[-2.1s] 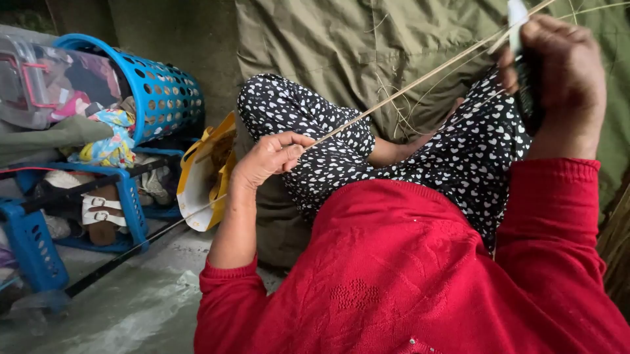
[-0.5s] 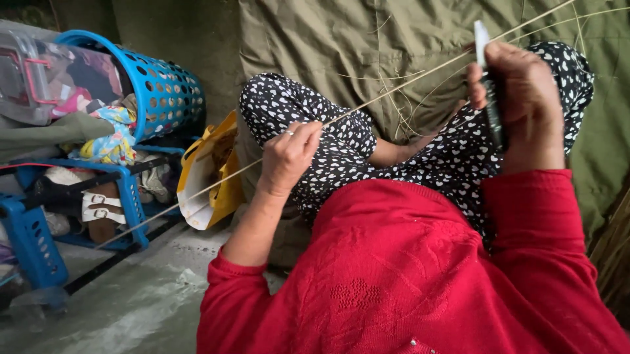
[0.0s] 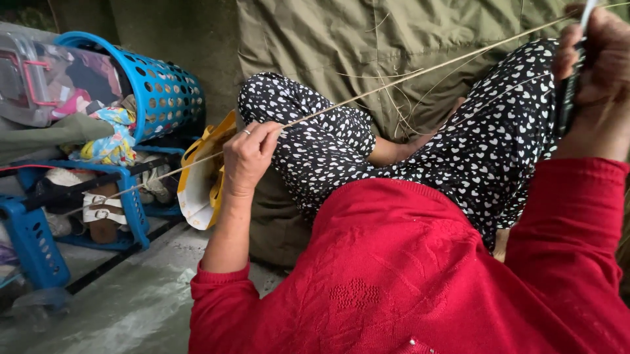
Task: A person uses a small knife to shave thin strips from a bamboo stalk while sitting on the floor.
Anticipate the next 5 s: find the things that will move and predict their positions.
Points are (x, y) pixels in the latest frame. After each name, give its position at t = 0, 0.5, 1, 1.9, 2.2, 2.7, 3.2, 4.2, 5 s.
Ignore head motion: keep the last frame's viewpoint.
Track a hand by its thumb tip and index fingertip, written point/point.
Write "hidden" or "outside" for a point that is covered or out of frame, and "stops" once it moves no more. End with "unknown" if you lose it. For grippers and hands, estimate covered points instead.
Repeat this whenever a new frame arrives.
long thin bamboo strip: (325, 110) (359, 103) (376, 103) (372, 106) (341, 122) (352, 95) (375, 103) (332, 114) (383, 102)
small black-handled knife: (575, 67) (403, 132) (420, 113) (509, 57) (522, 49) (423, 113) (435, 103) (544, 58) (498, 76)
left hand: (273, 129)/(278, 128) (342, 121)/(345, 119) (346, 130)/(349, 127) (296, 162)/(298, 156) (279, 165)/(282, 158) (316, 130)/(325, 114) (326, 141)/(338, 128) (283, 154)/(285, 145) (329, 138)/(334, 135)
right hand: (594, 7)/(579, 7) (397, 107)/(386, 94) (407, 85)/(399, 86) (514, 8)/(499, 9) (535, 6)/(528, 2) (417, 84)/(402, 76) (430, 71)/(419, 76) (555, 14)/(544, 22) (506, 34)/(492, 27)

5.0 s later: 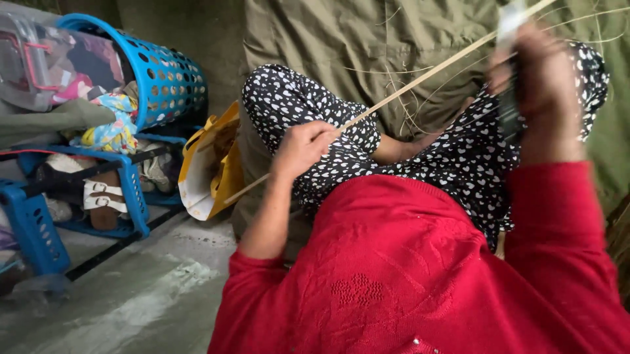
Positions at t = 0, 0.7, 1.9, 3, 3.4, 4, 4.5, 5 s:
long thin bamboo strip: (389, 98) (406, 99) (412, 102) (394, 100) (397, 100) (383, 111) (402, 94) (387, 105)
small black-handled knife: (508, 74) (483, 91) (496, 91) (512, 68) (400, 147) (525, 67) (411, 131) (516, 65)
left hand: (332, 134)/(338, 131) (345, 142)/(346, 141) (341, 150)/(351, 140) (332, 138)/(337, 131) (361, 135)/(364, 128) (319, 158)/(321, 153) (356, 138)/(360, 134) (310, 162)/(314, 159)
right hand: (518, 30)/(504, 22) (482, 53)/(469, 56) (498, 54)/(486, 65) (513, 24)/(495, 24) (390, 120)/(377, 121) (536, 17)/(518, 13) (398, 114)/(392, 118) (514, 20)/(499, 18)

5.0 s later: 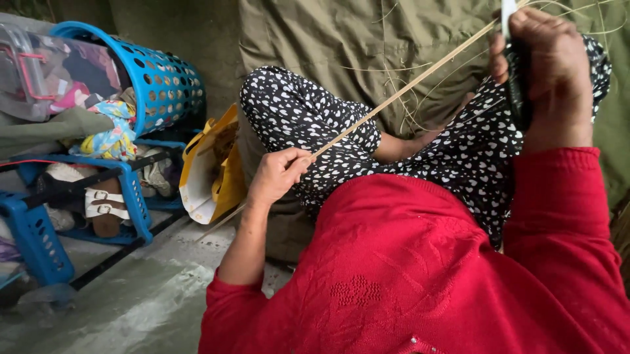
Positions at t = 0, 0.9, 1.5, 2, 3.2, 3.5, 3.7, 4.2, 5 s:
long thin bamboo strip: (384, 104) (404, 93) (384, 106) (357, 92) (355, 107) (346, 108) (326, 109) (368, 94) (353, 104)
small black-handled knife: (515, 61) (456, 101) (557, 54) (616, 57) (496, 74) (536, 61) (565, 53) (419, 129) (504, 62)
left hand: (308, 163)/(312, 160) (340, 140)/(352, 128) (283, 164)/(294, 157) (270, 159)/(278, 146) (296, 139)/(302, 133) (276, 142)/(282, 138) (258, 141)/(260, 137) (335, 121)/(339, 117) (302, 135)/(305, 130)
right hand: (512, 15)/(497, 12) (450, 70)/(441, 80) (566, 10)/(551, 11) (578, 2)/(549, 16) (493, 27)/(473, 29) (546, 7)/(521, 6) outside (412, 98)/(393, 92) (508, 11)/(496, 16)

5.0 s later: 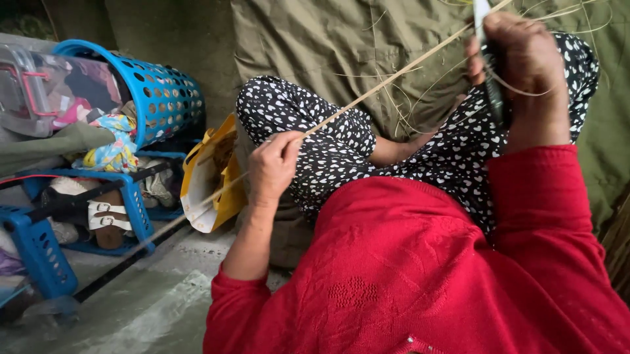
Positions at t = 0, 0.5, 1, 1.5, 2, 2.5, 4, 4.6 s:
long thin bamboo strip: (345, 109) (324, 113) (368, 97) (353, 115) (318, 96) (350, 105) (334, 112) (331, 114)
small black-handled knife: (489, 65) (562, 52) (399, 126) (499, 69) (519, 67) hidden hidden hidden
left hand: (297, 141)/(300, 136) (265, 147)/(269, 139) (341, 119)/(353, 107) (296, 153)/(302, 141) (281, 128)/(285, 116) (373, 95)/(376, 87) stops
right hand: (491, 17)/(479, 22) outside (389, 94)/(378, 92) (505, 21)/(485, 19) (538, 21)/(524, 20) (402, 107)/(403, 100) stops

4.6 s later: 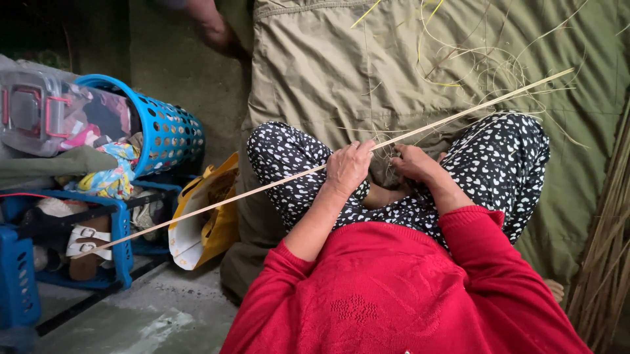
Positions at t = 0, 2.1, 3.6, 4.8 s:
long thin bamboo strip: (330, 163) (327, 164) (354, 130) (406, 123)
small black-handled knife: hidden hidden (438, 163) (399, 172)
left hand: (369, 154)/(372, 144) (368, 154)/(371, 145) (353, 133)/(356, 127) (344, 165)/(346, 161)
right hand: (391, 162)/(392, 157) (393, 158)/(394, 152) (442, 134)/(437, 128) (398, 142)/(388, 131)

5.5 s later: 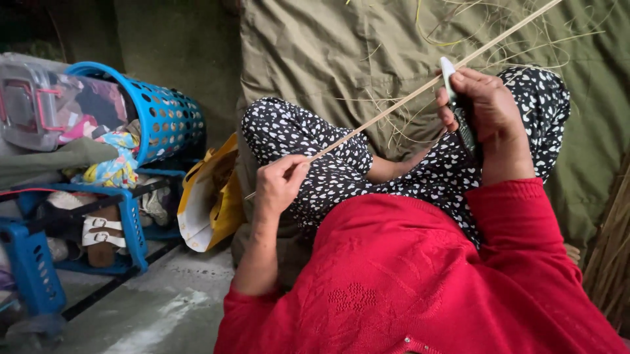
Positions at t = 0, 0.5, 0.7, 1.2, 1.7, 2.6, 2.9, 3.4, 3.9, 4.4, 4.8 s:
long thin bamboo strip: (408, 98) (398, 109) (376, 111) (382, 117) (351, 114) (389, 113) (376, 128) (360, 125) (359, 117) (351, 129) (338, 133)
small black-handled knife: (458, 108) (527, 79) (480, 91) (453, 117) (573, 66) (431, 133) (488, 101) (589, 63) (392, 155) (448, 113) (514, 88)
left hand: (306, 165)/(308, 159) (260, 190)/(261, 189) (289, 169)/(289, 162) (335, 145)/(341, 140) (250, 162)/(255, 156) (321, 160)/(338, 147) (292, 179)/(305, 168) (250, 186)/(257, 179) (341, 134)/(339, 133) (320, 147)/(321, 147) (282, 163)/(282, 159)
right hand: (453, 77)/(437, 71) (534, 32)/(519, 25) (474, 56)/(468, 52) (450, 83)/(441, 87) (591, 17)/(584, 8) (424, 100)/(414, 93) (489, 67)/(477, 68) outside/(614, 5) (379, 126)/(369, 113) (443, 75)/(434, 77) (523, 39)/(505, 37)

